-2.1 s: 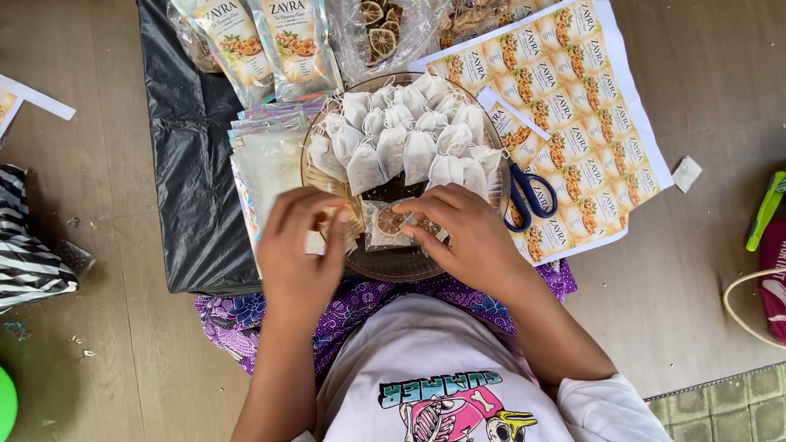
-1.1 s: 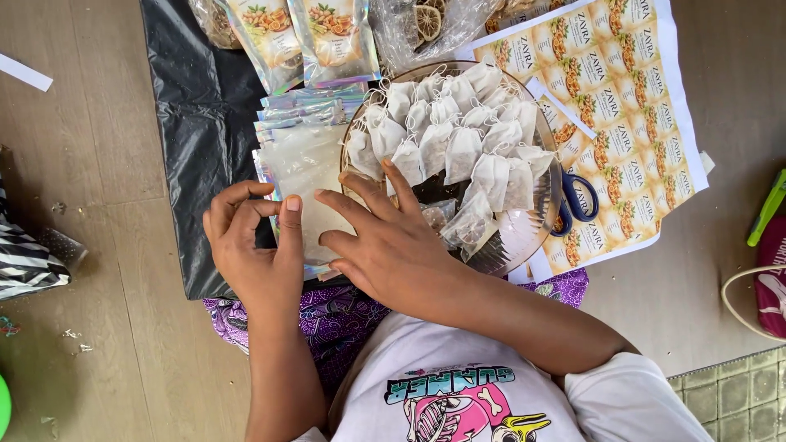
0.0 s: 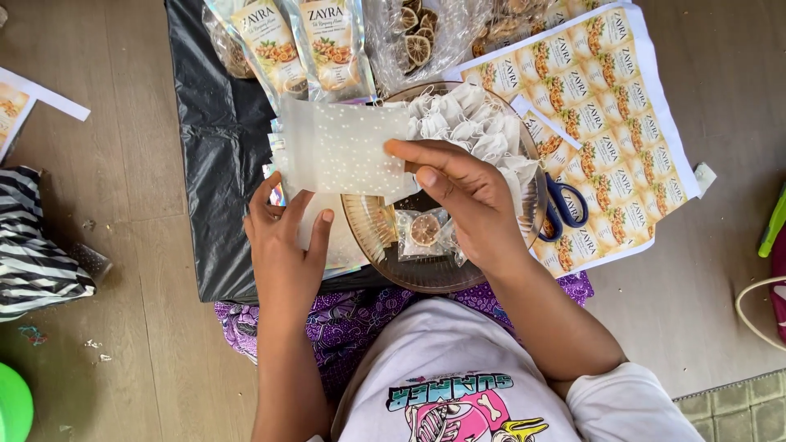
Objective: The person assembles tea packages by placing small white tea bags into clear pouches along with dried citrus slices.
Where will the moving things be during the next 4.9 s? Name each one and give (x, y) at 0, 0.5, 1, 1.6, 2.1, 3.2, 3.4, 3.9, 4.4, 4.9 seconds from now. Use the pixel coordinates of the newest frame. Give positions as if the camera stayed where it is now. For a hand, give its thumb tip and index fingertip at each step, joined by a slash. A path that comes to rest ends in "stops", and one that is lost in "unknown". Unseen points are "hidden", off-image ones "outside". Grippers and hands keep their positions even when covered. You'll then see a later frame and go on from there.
clear dotted plastic pouch: (348, 150) (403, 155) (438, 168) (447, 173) (446, 172) (390, 161) (400, 158) (398, 156) (411, 158) (424, 165)
small white tea bag: (482, 182) (482, 182) (482, 182) (482, 182) (482, 182) (482, 182) (482, 182) (475, 183) (502, 158) (482, 157)
left hand: (329, 215)/(314, 195) (393, 201)/(394, 167) (420, 175)/(418, 176) (420, 180)/(427, 181) (426, 178)/(432, 182) (372, 172)/(370, 162) (384, 170)/(382, 160) (384, 170)/(384, 161) (388, 172)/(390, 162) (406, 176)/(411, 165)
right hand: (422, 178)/(400, 151) (438, 224)/(418, 207) (473, 181)/(475, 152) (456, 185)/(461, 187) (444, 194)/(449, 189) (492, 163)/(502, 129) (520, 147)/(522, 124) (472, 189)/(478, 165) (514, 155)/(534, 152) (505, 153)/(525, 157)

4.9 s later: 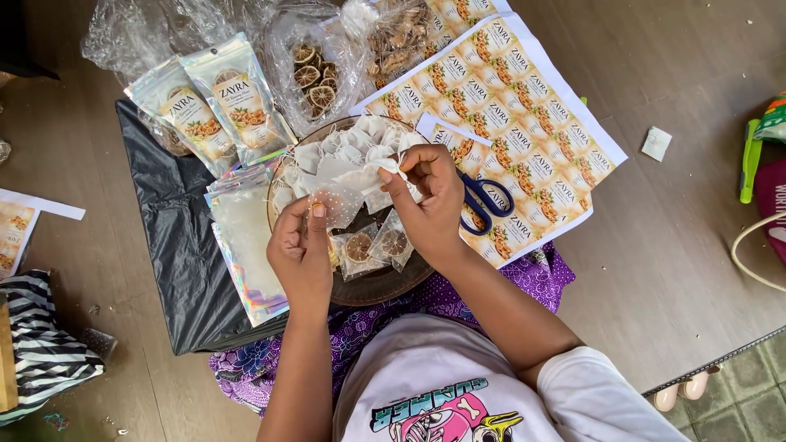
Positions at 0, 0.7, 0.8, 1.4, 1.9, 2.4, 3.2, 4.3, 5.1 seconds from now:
small white tea bag: (366, 179) (343, 202) (342, 203) (341, 216) (341, 217) (339, 215) (342, 215) (344, 207) (342, 205)
dried citrus slice: (322, 96) (322, 96) (322, 96) (322, 96) (322, 96) (322, 96) (322, 96) (323, 71) (311, 62)
right hand: (389, 171)/(408, 170) (352, 198)/(341, 185) (336, 209)/(337, 188) (331, 217)/(336, 204) (329, 222)/(335, 206) (331, 225)/(338, 222) (338, 213)/(345, 202) (326, 80)/(323, 63) (321, 66)/(314, 47)

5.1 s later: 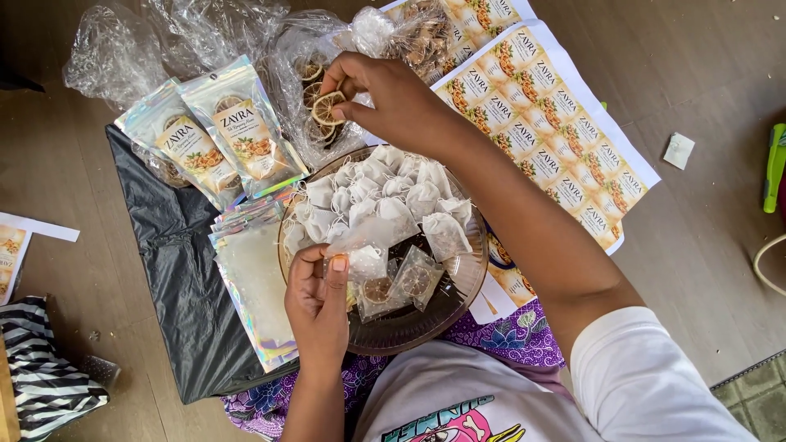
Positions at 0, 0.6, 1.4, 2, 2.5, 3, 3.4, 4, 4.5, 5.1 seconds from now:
clear dotted plastic pouch: (367, 248) (373, 259) (378, 265) (374, 262) (372, 264) (370, 251) (368, 251) (367, 263) stops
small white tea bag: (365, 262) (376, 270) (379, 272) (375, 273) stops
dried citrus slice: (328, 108) (377, 243) (378, 249) (376, 254) (374, 264) (369, 262) (368, 262) (370, 275) stops
left hand: (342, 264)/(334, 250) (357, 260)/(359, 262) (392, 285)/(363, 231) (368, 271)/(355, 221) (353, 269)/(346, 216) (363, 267)/(348, 226) (368, 272)/(342, 225) (355, 266)/(359, 237) (348, 264)/(350, 241) (339, 269)/(342, 254)
right hand: (340, 115)/(332, 95) (386, 243)/(390, 229) (387, 244)/(385, 234) (383, 241)/(376, 236) (367, 271)/(371, 255) (371, 258)/(374, 257) (372, 266)/(373, 251) (368, 266)/(381, 259) (369, 261)/(374, 247) (382, 251)/(386, 222)

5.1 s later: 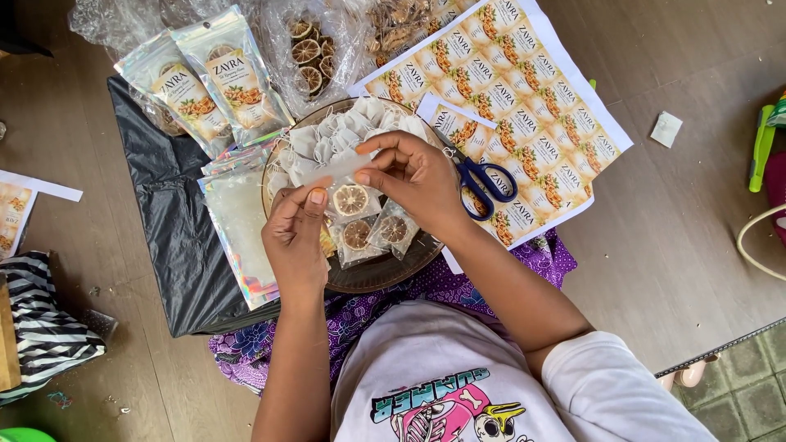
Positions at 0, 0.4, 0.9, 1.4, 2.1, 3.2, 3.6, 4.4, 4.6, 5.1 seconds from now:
clear dotted plastic pouch: (349, 193) (321, 196) (346, 179) (343, 193) (354, 214) (362, 248) (366, 258) (340, 197) stops
small white tea bag: (351, 204) (329, 213) (352, 196) (349, 207) (355, 220) (364, 253) (368, 262) (343, 201) stops
dried citrus slice: (350, 199) (325, 205) (355, 191) (349, 202) (354, 212) (363, 245) (366, 255) (344, 200) stops
left hand: (320, 192)/(324, 180) (298, 193)/(299, 180) (343, 215)/(327, 186) (335, 206)/(325, 182) (322, 204)/(323, 189) (322, 236)/(335, 239) (312, 255)/(340, 254) (331, 196)/(340, 201) (325, 197)/(324, 203) (321, 188)/(318, 212)
right hand: (361, 177)/(366, 151) (381, 162)/(383, 150) (356, 189)/(356, 166) (349, 212)/(350, 189) (368, 188)/(363, 174) (385, 217)/(382, 228) (391, 225)/(387, 242) (352, 200)/(342, 169) (352, 188)/(357, 181) (360, 185)/(372, 181)

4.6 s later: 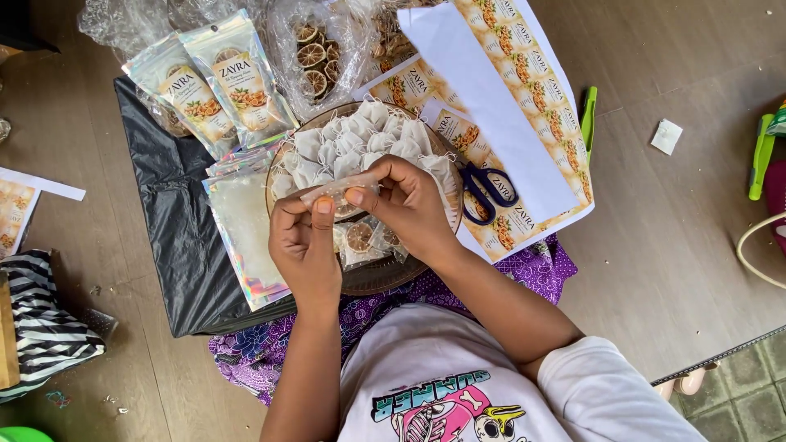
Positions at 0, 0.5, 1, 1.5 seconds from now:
clear dotted plastic pouch: (340, 194) (344, 198) (343, 193) (354, 182)
small white tea bag: (341, 199) (345, 202) (345, 196) (354, 186)
dried citrus slice: (341, 198) (344, 198) (345, 193) (354, 183)
right hand: (351, 192)/(356, 185) (359, 189)/(371, 186) (359, 187)/(372, 182) (364, 175)/(376, 172)

